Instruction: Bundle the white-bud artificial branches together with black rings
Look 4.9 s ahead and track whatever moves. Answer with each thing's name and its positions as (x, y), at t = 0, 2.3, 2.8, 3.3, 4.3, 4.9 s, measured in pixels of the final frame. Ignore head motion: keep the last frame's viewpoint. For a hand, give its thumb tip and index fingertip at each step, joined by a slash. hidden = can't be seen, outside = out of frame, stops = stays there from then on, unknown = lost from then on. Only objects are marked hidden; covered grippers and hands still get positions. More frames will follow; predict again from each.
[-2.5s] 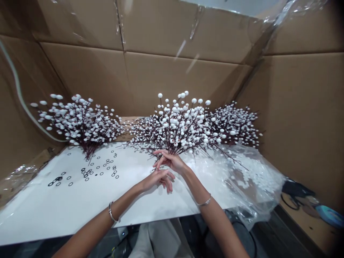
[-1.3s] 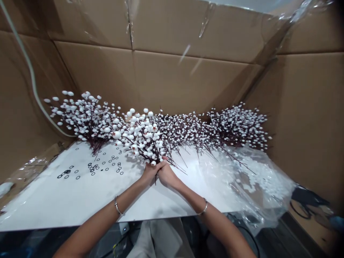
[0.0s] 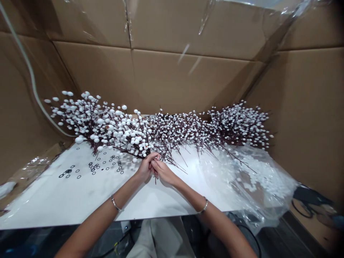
bunch of white-bud branches: (127, 136) (163, 120) (177, 118) hidden (297, 129) (302, 129)
left hand: (157, 153)/(157, 160) (156, 150)/(159, 151) (160, 156)/(162, 157) (163, 166)/(165, 167) (157, 161)/(159, 161) (157, 161)/(159, 162)
right hand: (152, 160)/(153, 170) (168, 147)/(166, 156) (178, 141)/(176, 148) unknown

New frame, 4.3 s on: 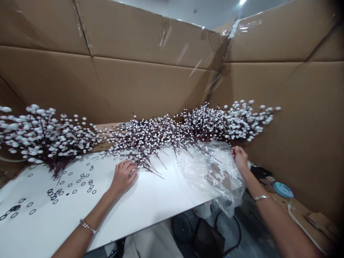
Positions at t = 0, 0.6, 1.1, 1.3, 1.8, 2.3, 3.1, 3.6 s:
bunch of white-bud branches: (243, 123) (246, 123) (249, 123) (245, 115) (220, 108) (203, 115) (191, 96) (195, 102)
pile of loose white-bud branches: (146, 138) (146, 138) (146, 138) (146, 138) (146, 138) (149, 135) (162, 127) (158, 127)
left hand: (135, 171)/(138, 170) (135, 170)/(137, 170) (135, 170)/(138, 170) (135, 170)/(138, 171) (135, 170)/(138, 171) (140, 158)/(122, 146) (164, 132)/(152, 126) (156, 143)/(146, 135)
right hand: (236, 146)/(234, 151) (243, 147)/(241, 151) (246, 151)/(245, 154) (241, 143)/(239, 147) (223, 130)/(222, 136) (209, 134)/(208, 141) (196, 116)/(194, 122) (204, 121)/(206, 126)

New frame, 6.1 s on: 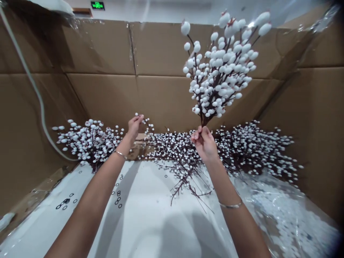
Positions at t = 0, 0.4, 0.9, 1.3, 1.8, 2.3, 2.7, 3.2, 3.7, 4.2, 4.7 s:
bunch of white-bud branches: (220, 73) (215, 90) (201, 113) (195, 123) (168, 140) (108, 163) (103, 163) (103, 166) (126, 157) (130, 155) (132, 153)
single white-bud sprig: (147, 127) (139, 121) (139, 120) (143, 143) hidden hidden hidden hidden hidden hidden hidden
left hand: (145, 115)/(144, 117) (133, 101)/(132, 102) (129, 103)/(127, 106) (139, 123)/(131, 117) (144, 173)/(143, 171) (140, 193)/(145, 193) (138, 188)/(134, 202) (137, 190)/(134, 203) (144, 193)/(145, 195) (142, 195)/(148, 189) (143, 192)/(151, 189)
right hand: (203, 126)/(201, 132) (198, 136)/(195, 140) (194, 149)/(191, 154) (192, 157)/(189, 162) (174, 171)/(172, 177) (133, 197)/(132, 207) (128, 201)/(130, 211) (127, 205)/(129, 213) (136, 197)/(135, 203) (139, 194)/(137, 197) (140, 194)/(140, 197)

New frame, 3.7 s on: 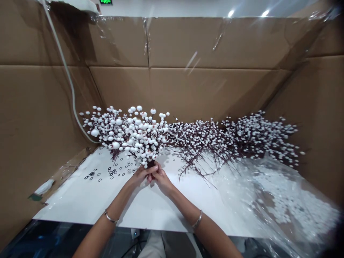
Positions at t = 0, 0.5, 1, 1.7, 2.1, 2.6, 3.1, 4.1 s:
bunch of white-bud branches: (142, 138) (145, 136) (147, 135) (158, 132) (166, 129) (165, 128) (166, 129) (170, 129)
small black ring: hidden hidden hidden hidden hidden hidden (157, 156) (163, 159)
left hand: (157, 166)/(158, 170) (156, 167)/(160, 166) (157, 164)/(163, 166) (157, 161)/(159, 160) (128, 157)/(129, 157) (130, 161)/(128, 162) (158, 156)/(154, 154) (163, 159)/(163, 157)
right hand: (152, 169)/(150, 175) (154, 167)/(151, 171) (155, 167)/(153, 171) (162, 159)/(160, 166) (167, 156)/(164, 162) (166, 156)/(164, 163) (166, 156)/(164, 162) (171, 156)/(168, 161)

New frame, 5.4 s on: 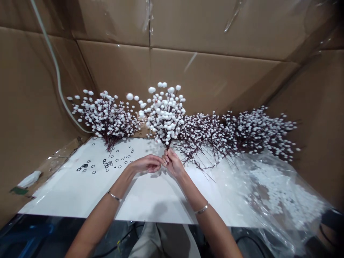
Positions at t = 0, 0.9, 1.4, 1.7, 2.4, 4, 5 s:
bunch of white-bud branches: (164, 116) (165, 120) (154, 126) (147, 126) (155, 123) (194, 139) (196, 141)
small black ring: hidden (161, 151) (159, 152) (158, 152) (155, 153) (164, 161) (164, 161)
left hand: (160, 163)/(163, 167) (161, 152)/(162, 152) (161, 156)/(164, 156) (160, 155)/(163, 155) (158, 152)/(158, 155) (165, 163)/(165, 163) (165, 163)/(165, 162)
right hand: (168, 149)/(167, 154) (166, 151)/(163, 157) (159, 157)/(157, 162) (159, 156)/(156, 163) (158, 156)/(156, 157) (163, 155)/(163, 156) (163, 154)/(164, 157)

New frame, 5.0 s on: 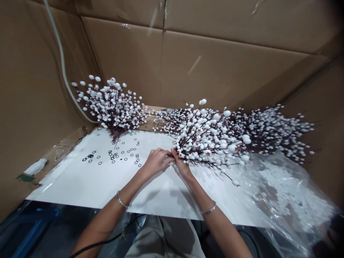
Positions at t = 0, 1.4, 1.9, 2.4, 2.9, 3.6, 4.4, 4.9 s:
bunch of white-bud branches: (207, 138) (209, 140) (210, 138) (211, 137) (213, 136) (216, 136) (218, 136) (219, 136)
left hand: (173, 159)/(172, 157) (169, 154)/(170, 149) (170, 152)/(171, 151) (169, 155)/(172, 153) (171, 155)/(173, 153) (172, 155)/(175, 153) (173, 158)/(175, 153) (173, 162)/(175, 156)
right hand: (171, 149)/(171, 153) (179, 143)/(183, 154) (181, 145)/(184, 156) (180, 147)/(183, 158) (178, 147)/(182, 157) (179, 148)/(182, 155) (183, 146)/(183, 157) (184, 147)/(184, 159)

